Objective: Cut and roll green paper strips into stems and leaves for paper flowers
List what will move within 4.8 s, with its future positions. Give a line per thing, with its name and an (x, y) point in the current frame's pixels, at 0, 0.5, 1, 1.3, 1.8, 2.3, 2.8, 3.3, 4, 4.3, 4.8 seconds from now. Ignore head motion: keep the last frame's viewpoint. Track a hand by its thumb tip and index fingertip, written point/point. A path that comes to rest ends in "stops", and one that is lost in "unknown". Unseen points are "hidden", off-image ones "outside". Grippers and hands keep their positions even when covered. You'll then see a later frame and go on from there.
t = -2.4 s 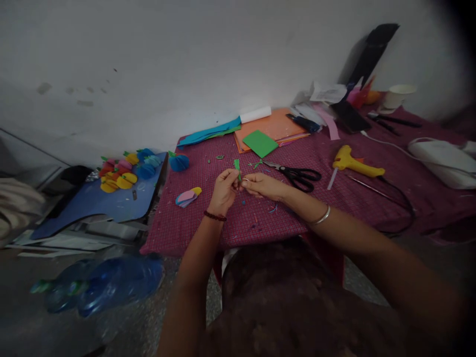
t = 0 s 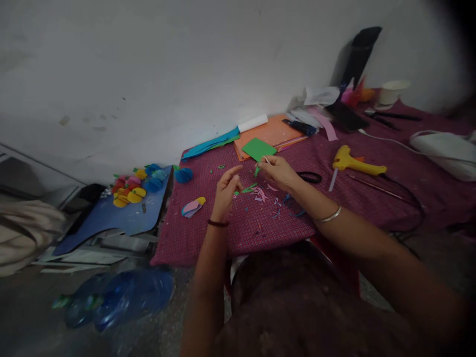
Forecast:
green paper strip: (257, 171) (260, 170) (263, 167) (264, 168) (260, 173) (260, 177) (258, 173) (254, 176) (237, 178) (238, 177) (233, 179)
left hand: (238, 176)/(241, 168) (255, 183)/(254, 189) (268, 200)/(261, 208) (261, 186)/(263, 187) (258, 184)/(252, 178) (262, 187)/(260, 187) (259, 182)/(256, 188) (251, 179)/(250, 183) (233, 171)/(237, 175) (235, 172)/(238, 174) (230, 173)/(232, 174)
right hand: (257, 164)/(264, 168) (269, 151)/(277, 157) (263, 156)/(273, 161) (268, 153)/(275, 158) (266, 156)/(271, 161) (261, 162)/(265, 165) (262, 162)/(265, 165) (255, 170)/(265, 172) (244, 189)/(245, 189) (243, 188)/(244, 189) (247, 183)/(247, 183)

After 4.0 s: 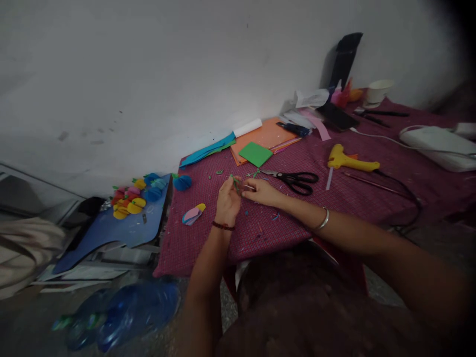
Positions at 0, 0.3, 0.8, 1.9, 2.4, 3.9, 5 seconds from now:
green paper strip: (236, 182) (237, 182) (232, 183) (241, 184) (242, 182) stops
left hand: (232, 176)/(236, 180) (233, 177)/(236, 179) (229, 178)/(230, 179) (243, 182)/(240, 185) (245, 183)/(243, 187) (247, 184)/(246, 187) (248, 185)/(248, 187)
right hand: (243, 193)/(244, 193) (242, 192)/(243, 194) (246, 187)/(246, 187) (247, 189)/(252, 192) (246, 188)/(249, 192) (250, 187)/(253, 190) (249, 187)/(256, 190)

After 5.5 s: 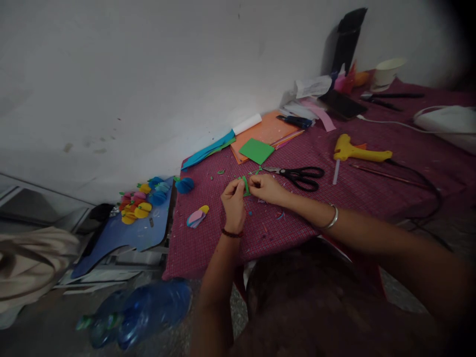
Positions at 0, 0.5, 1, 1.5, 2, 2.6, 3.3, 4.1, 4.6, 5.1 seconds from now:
left hand: (244, 183)/(245, 183) (250, 184)/(250, 187) (250, 185)/(250, 183) (247, 184)/(239, 178) (249, 185)/(245, 180) (248, 184)/(243, 183) (237, 184)/(234, 187) (241, 183)/(238, 185) (238, 183)/(235, 185) (237, 182)/(234, 185)
right hand: (250, 188)/(255, 191) (252, 186)/(256, 190) (253, 183)/(255, 187) (252, 183)/(254, 188) (251, 184)/(253, 188) (251, 185)/(254, 189) (250, 176)/(249, 185) (247, 189)/(246, 190) (248, 188)/(249, 192) (250, 188)/(245, 187)

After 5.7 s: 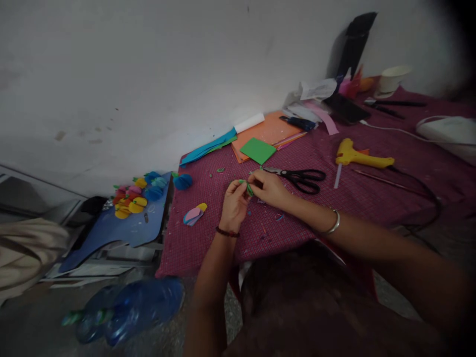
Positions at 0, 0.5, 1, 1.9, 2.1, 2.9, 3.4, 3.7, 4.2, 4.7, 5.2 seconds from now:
right hand: (251, 185)/(251, 188) (253, 185)/(253, 188) (254, 184)/(252, 186) (252, 185)/(242, 183) (252, 185)/(241, 184) (252, 187)/(249, 190) (254, 179)/(250, 180) (252, 184)/(250, 187) (253, 184)/(251, 187) (252, 186)/(250, 189) (252, 186)/(252, 186)

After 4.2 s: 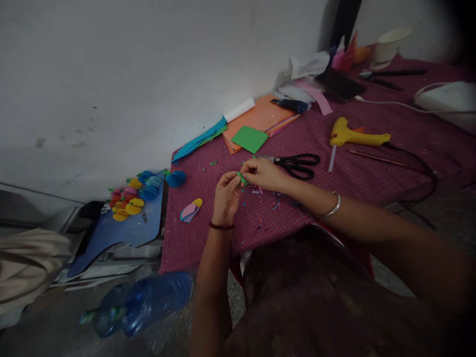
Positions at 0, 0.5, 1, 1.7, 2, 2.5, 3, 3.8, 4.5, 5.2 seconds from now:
green paper strip: (241, 178) (242, 181) (245, 181) (245, 181) (246, 185) (235, 176) (218, 173) (228, 177) (232, 179) (233, 180)
black-handled scissors: (292, 164) (292, 164) (292, 164) (292, 164) (292, 164) (287, 165) (287, 163) (268, 197) (269, 196) (277, 195)
left hand: (242, 176)/(237, 175) (243, 176)/(237, 178) (244, 176)/(237, 174) (245, 177)/(239, 176) (245, 178)/(241, 175) (228, 176)/(224, 175) (213, 176)/(210, 176) (223, 183)/(219, 183) (226, 195)/(223, 194) (230, 183)/(224, 171)
right hand: (245, 175)/(243, 178) (244, 177)/(242, 180) (244, 176)/(245, 177) (244, 176)/(244, 178) (245, 179)/(244, 181) (295, 169)/(289, 164) (296, 176)/(280, 159) (296, 178)/(266, 198) (286, 192)/(266, 195) (300, 198)/(274, 197)

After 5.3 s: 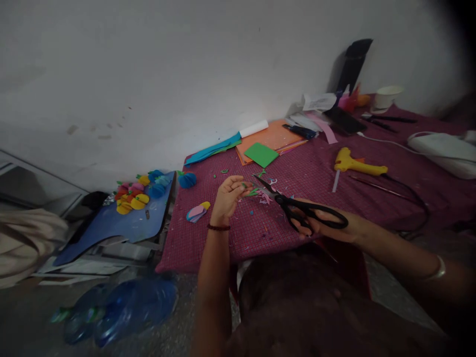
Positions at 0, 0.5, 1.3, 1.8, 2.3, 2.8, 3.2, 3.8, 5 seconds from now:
green paper strip: (248, 186) (251, 190) (251, 190) (251, 190) (255, 192) (253, 191) (224, 171) stops
black-handled scissors: (293, 206) (295, 211) (296, 213) (296, 213) (293, 213) (294, 209) (308, 170) (306, 171) (311, 172)
green paper strip: (253, 193) (253, 193) (253, 193) (253, 193) (253, 193) (253, 193) (253, 193) (253, 191) (255, 181)
left hand: (246, 187)/(242, 179) (252, 191)/(248, 187) (252, 192)/(249, 188) (252, 192)/(249, 189) (256, 196)/(255, 181) (253, 192)/(252, 179) (219, 177)/(220, 175) (240, 193)/(242, 193) (253, 188)/(250, 189)
right hand: (314, 214)/(287, 207) (314, 218)/(289, 208) (315, 220)/(291, 208) (315, 220)/(292, 208) (312, 219)/(288, 214) (306, 214)/(295, 214) (314, 178)/(309, 169) (310, 175)/(307, 170) (251, 178)/(256, 181)

